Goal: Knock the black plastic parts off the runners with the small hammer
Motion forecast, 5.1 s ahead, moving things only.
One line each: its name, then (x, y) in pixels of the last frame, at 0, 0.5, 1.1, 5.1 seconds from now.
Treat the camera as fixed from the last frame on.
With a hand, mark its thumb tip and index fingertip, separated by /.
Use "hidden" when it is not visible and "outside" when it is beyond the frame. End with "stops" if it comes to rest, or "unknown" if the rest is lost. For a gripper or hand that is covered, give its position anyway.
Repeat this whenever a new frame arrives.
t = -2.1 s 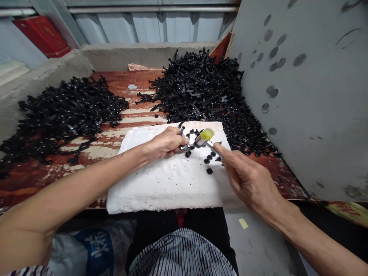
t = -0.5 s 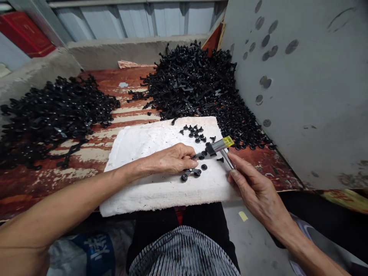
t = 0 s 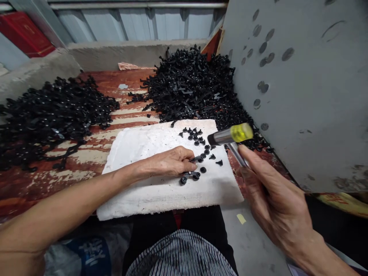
small hammer with yellow tip: (237, 154) (218, 159) (227, 163) (230, 163)
branched black plastic runner: (191, 169) (191, 169) (176, 157) (194, 173)
left hand: (198, 169)/(188, 170) (198, 169)/(189, 170) (175, 153)/(170, 153) (199, 171)/(196, 174)
right hand: (242, 175)/(235, 146) (238, 180)/(221, 154) (231, 176)/(226, 159) (235, 177)/(228, 158)

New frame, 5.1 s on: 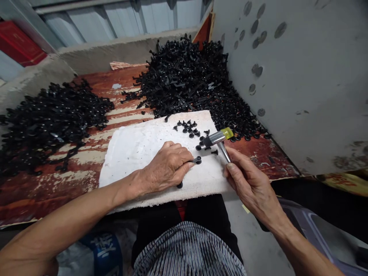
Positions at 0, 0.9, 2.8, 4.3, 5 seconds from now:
small hammer with yellow tip: (224, 153) (213, 160) hidden (239, 151) (241, 151)
branched black plastic runner: hidden hidden hidden (166, 140) (173, 124)
left hand: (193, 162)/(191, 166) (193, 163)/(187, 170) (173, 104)/(175, 107) (168, 139)/(163, 137) (172, 123)/(171, 118)
right hand: (229, 166)/(222, 148) (241, 182)/(216, 157) unknown

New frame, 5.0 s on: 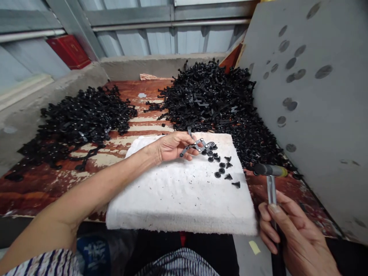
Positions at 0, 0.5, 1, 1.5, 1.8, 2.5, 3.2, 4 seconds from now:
small hammer with yellow tip: (272, 192) (272, 193) (272, 193) (272, 192) (272, 193) (253, 187) (200, 137) (198, 137)
branched black plastic runner: (197, 146) (184, 143) stops
left hand: (195, 144)/(196, 139) (183, 139)/(183, 137) (185, 142)/(182, 140) (184, 142)/(181, 141) (185, 142)/(182, 141) (185, 142)/(181, 138) (185, 142)/(184, 141) (185, 144)/(183, 143)
right hand: (267, 201)/(265, 193) (262, 202)/(267, 194) (259, 201)/(266, 193) (260, 200)/(266, 191) (259, 203)/(266, 193) (250, 200)/(250, 178) (217, 155)/(202, 137) (218, 156)/(200, 137)

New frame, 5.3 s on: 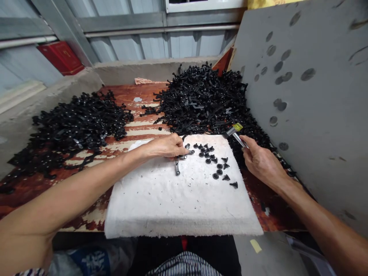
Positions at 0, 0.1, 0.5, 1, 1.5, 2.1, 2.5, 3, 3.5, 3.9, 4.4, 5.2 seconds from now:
small hammer with yellow tip: (240, 141) (240, 141) (239, 140) (240, 140) (239, 140) (240, 140) (218, 136) (208, 139) (209, 139) (236, 143) stops
branched black plastic runner: (181, 156) (181, 157) (186, 152) (186, 151) (186, 151) (186, 152) (185, 152) (184, 154) (187, 154) (188, 156) (190, 151) (191, 153)
left hand: (188, 152)/(179, 156) (189, 154)/(180, 156) (194, 145)/(189, 148) (193, 143)/(189, 147) (193, 143)/(189, 147) (192, 145)/(189, 150) (192, 145)/(188, 150) (191, 146)/(188, 152) (191, 147)/(190, 147) (178, 161)/(186, 163) (194, 147)/(190, 152) (196, 147)/(191, 152)
right hand: (245, 149)/(240, 138) (244, 149)/(239, 138) (244, 149)/(240, 138) (244, 149)/(240, 138) (243, 149)/(239, 138) (245, 149)/(237, 137) (225, 151)/(214, 132) (223, 154)/(209, 138) (223, 153)/(210, 138) (240, 151)/(233, 141) stops

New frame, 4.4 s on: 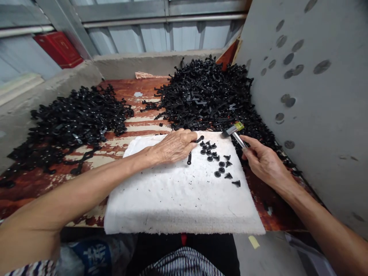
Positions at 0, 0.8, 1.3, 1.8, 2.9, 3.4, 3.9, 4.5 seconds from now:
small hammer with yellow tip: (240, 141) (239, 141) (239, 141) (227, 140) (224, 130) (245, 143) stops
left hand: (196, 143)/(191, 149) (197, 143)/(192, 149) (198, 145)/(191, 150) (199, 144)/(192, 150) (199, 145)/(193, 151) (195, 153)/(194, 155) (196, 147)/(194, 150) (197, 147)/(194, 150)
right hand: (243, 149)/(236, 138) (243, 149)/(236, 138) (244, 149)/(237, 138) (236, 152)/(225, 134) (232, 149)/(218, 131) (248, 151)/(241, 140) stops

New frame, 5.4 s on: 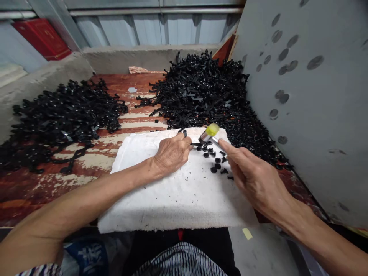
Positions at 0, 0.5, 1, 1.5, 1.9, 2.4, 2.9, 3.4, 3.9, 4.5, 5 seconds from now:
small hammer with yellow tip: (217, 142) (217, 140) (255, 141) (255, 157) (263, 154) (269, 154) stops
branched black plastic runner: (190, 142) (190, 142) (174, 140) (156, 142) hidden hidden hidden hidden hidden hidden hidden
left hand: (190, 145)/(187, 147) (191, 146)/(187, 148) (181, 133)/(185, 138) (164, 132)/(168, 132) (99, 71)/(91, 56) (206, 138)/(203, 143) (205, 134)/(207, 137) (205, 136)/(206, 140) (194, 135)/(194, 142) (195, 140)/(198, 148) (196, 135)/(195, 141)
right hand: (234, 160)/(218, 139) (236, 161)/(219, 140) (251, 149)/(247, 138) (251, 169)/(244, 161) (263, 162)/(253, 156) (267, 162)/(257, 156) (267, 162)/(257, 156) stops

